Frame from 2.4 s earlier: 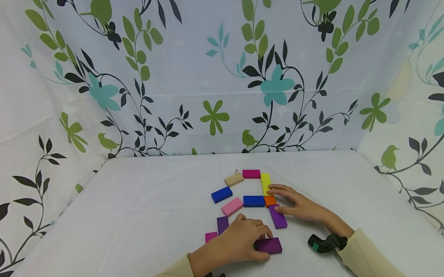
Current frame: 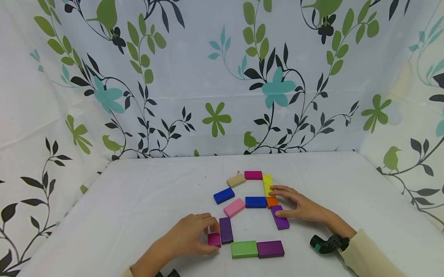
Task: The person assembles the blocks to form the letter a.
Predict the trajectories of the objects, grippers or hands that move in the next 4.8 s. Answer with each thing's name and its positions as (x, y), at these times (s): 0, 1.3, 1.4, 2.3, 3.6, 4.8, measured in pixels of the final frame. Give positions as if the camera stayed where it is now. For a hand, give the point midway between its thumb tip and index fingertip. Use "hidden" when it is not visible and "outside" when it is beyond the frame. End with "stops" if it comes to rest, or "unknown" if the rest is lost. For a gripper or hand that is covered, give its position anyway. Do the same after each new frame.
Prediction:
small magenta square block: (214, 240) (216, 235) (219, 234) (252, 231) (288, 238) (287, 237)
left hand: (215, 241) (217, 236) (218, 235) (252, 233) (287, 239) (283, 238)

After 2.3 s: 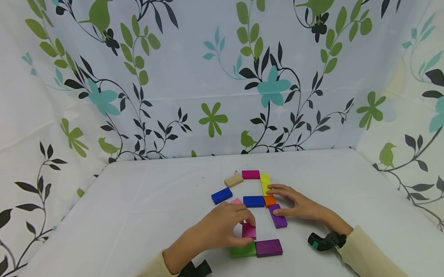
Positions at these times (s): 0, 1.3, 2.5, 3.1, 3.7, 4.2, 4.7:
small magenta square block: (249, 231) (285, 236) stops
left hand: (249, 232) (284, 238) (281, 236) (265, 241) (258, 250) (247, 248) (248, 245)

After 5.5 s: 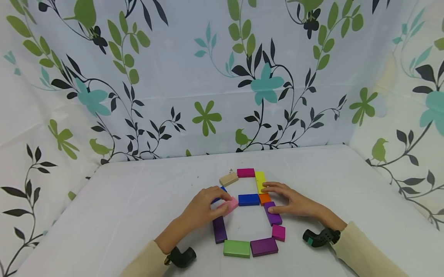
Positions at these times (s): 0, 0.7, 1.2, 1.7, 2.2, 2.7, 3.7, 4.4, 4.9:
left hand: (227, 203) (221, 181) (222, 181) (221, 179) (220, 178) (215, 180) (234, 172) (235, 175) (231, 176)

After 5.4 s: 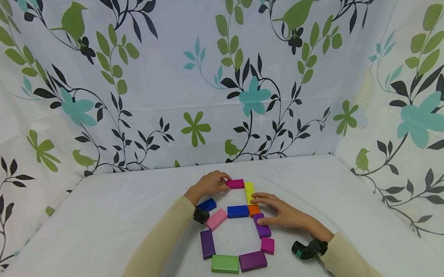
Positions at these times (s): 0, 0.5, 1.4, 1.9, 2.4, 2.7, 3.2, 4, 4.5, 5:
blue rectangular block: (207, 205) (207, 205) (207, 205) (207, 205) (206, 205) (206, 205) (206, 203) (220, 204) (234, 208) (247, 218)
left hand: (226, 185) (217, 186) (201, 191) (200, 197) (204, 206) (203, 207) (204, 204) (218, 205) (232, 209) (245, 218)

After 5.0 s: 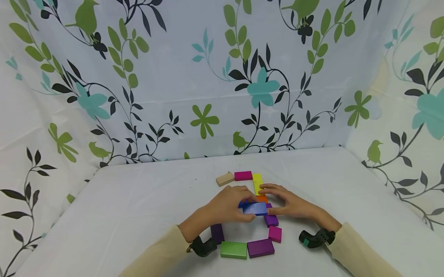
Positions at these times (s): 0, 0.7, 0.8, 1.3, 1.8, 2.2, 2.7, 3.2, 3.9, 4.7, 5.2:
blue rectangular block: (255, 209) (276, 229) (280, 233) (293, 246) (298, 256) (296, 254) (297, 252) (296, 251) (294, 250) (293, 247) (292, 246)
left hand: (253, 209) (274, 229) (277, 232) (290, 246) (294, 256) (293, 254) (292, 251) (293, 251) (291, 250) (289, 247) (288, 245)

